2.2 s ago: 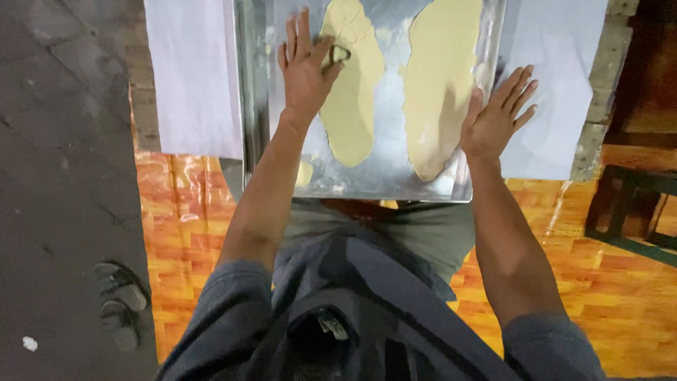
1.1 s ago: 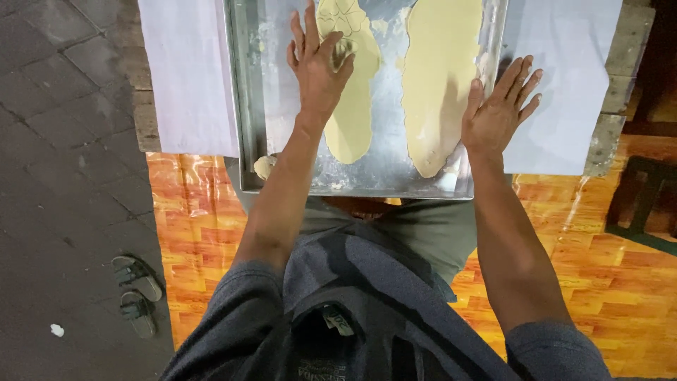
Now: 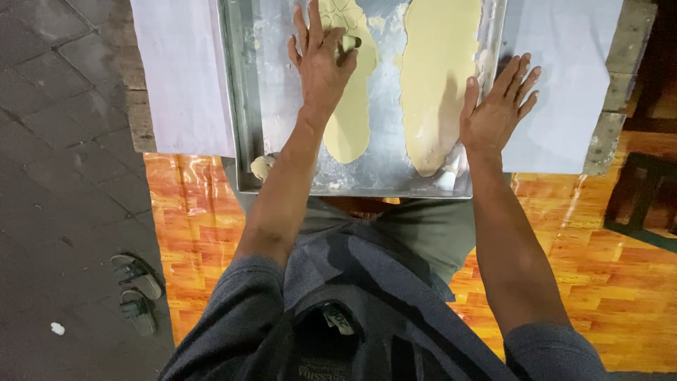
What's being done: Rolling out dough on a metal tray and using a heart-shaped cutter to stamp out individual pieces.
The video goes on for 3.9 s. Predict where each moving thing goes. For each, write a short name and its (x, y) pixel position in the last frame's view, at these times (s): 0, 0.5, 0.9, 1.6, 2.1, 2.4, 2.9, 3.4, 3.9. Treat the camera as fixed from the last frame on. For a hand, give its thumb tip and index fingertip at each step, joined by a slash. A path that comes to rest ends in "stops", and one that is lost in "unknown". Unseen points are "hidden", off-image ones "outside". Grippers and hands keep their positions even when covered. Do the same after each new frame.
heart-shaped metal cookie cutter: (350, 43) (349, 44) (350, 44) (347, 49) (345, 57) (344, 53) (343, 45) stops
left hand: (354, 54)/(345, 35) (352, 55)/(345, 36) (350, 55)/(346, 32) (345, 58)/(350, 36) (351, 77)/(336, 38) (348, 62)/(343, 43) (355, 57)/(337, 30) stops

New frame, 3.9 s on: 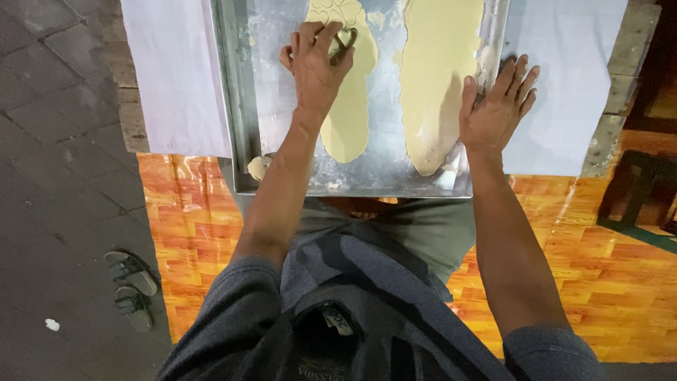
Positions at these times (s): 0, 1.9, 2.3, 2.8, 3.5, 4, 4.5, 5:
heart-shaped metal cookie cutter: (345, 39) hidden hidden (352, 34) (344, 39) (345, 42) (362, 40) (362, 46)
left hand: (351, 52)/(342, 27) outside outside (355, 18)/outside (348, 48)/(340, 40) (360, 54)/(352, 35) (363, 55)/(361, 36) (350, 50)/(356, 18)

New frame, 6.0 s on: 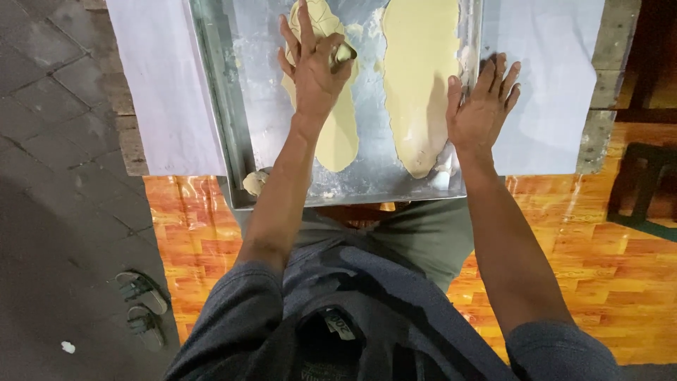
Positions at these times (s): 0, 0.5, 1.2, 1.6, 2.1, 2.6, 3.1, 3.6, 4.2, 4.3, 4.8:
heart-shaped metal cookie cutter: (344, 53) (345, 51) (345, 52) (345, 52) (348, 53) (348, 52) (349, 51) (349, 49) (346, 48) (324, 47) (276, 82)
left hand: (348, 63)/(344, 43) (346, 61)/(343, 41) (350, 59)/(343, 41) (350, 61)/(343, 42) (360, 36)/(328, 1) outside (385, 3)/outside (352, 40)/(335, 9) (345, 57)/(343, 35) (337, 52)/(328, 26) (288, 84)/(275, 61)

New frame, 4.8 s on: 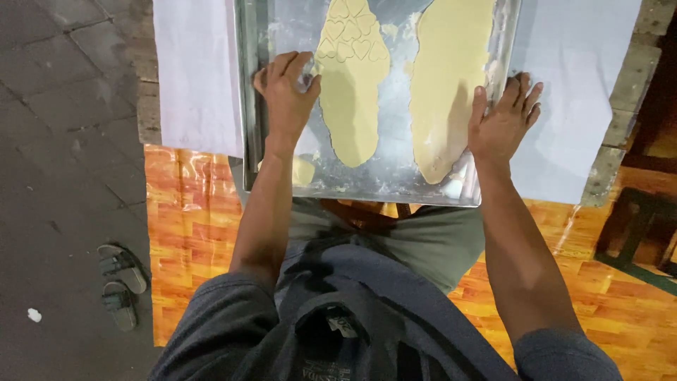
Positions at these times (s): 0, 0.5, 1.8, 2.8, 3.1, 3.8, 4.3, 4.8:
heart-shaped metal cookie cutter: (308, 75) (320, 69) (323, 71) (324, 65) (324, 66) hidden hidden (329, 64)
left hand: (318, 79)/(311, 55) (320, 78)/(322, 56) (331, 80)/(323, 59) (335, 75)/(322, 56) (335, 74)/(322, 56) (342, 8)/outside (343, 7)/outside (333, 56)/(317, 29)

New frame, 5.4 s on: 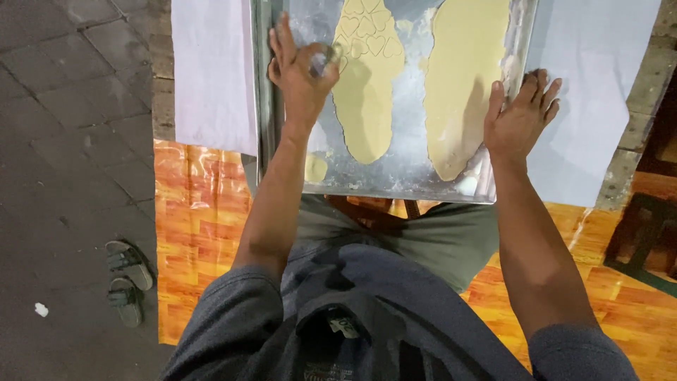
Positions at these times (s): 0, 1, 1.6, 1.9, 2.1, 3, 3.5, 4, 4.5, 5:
heart-shaped metal cookie cutter: (329, 56) (351, 68) hidden hidden hidden (377, 90) (377, 90) (377, 90) (377, 90) (369, 90)
left hand: (339, 67)/(325, 52) (358, 79)/(348, 63) (386, 27)/outside (398, 22)/outside (398, 26)/outside (333, 97)/(324, 74) (339, 112)/(334, 85) (325, 118)/(321, 89) (320, 109)/(315, 77) (319, 114)/(315, 77)
right hand: (497, 86)/(527, 77) (497, 85)/(527, 77) (497, 84)/(528, 75) (497, 85)/(527, 74) (496, 91)/(525, 78) (477, 112)/(494, 95) unknown

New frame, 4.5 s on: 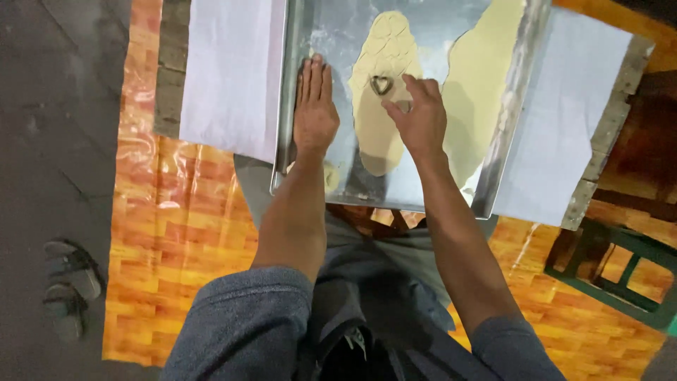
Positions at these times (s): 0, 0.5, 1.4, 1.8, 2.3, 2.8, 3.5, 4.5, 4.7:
heart-shaped metal cookie cutter: (381, 85) (382, 86) (409, 91) (402, 90) (400, 89) (400, 90) hidden (398, 95) (398, 95)
right hand: (387, 106)/(404, 78) (381, 100)/(390, 78) (405, 103)/(414, 82) (398, 99)/(408, 81) (398, 100)/(408, 80) (396, 101)/(407, 84) (394, 32)/outside (421, 100)/(436, 82) (392, 117)/(417, 94)

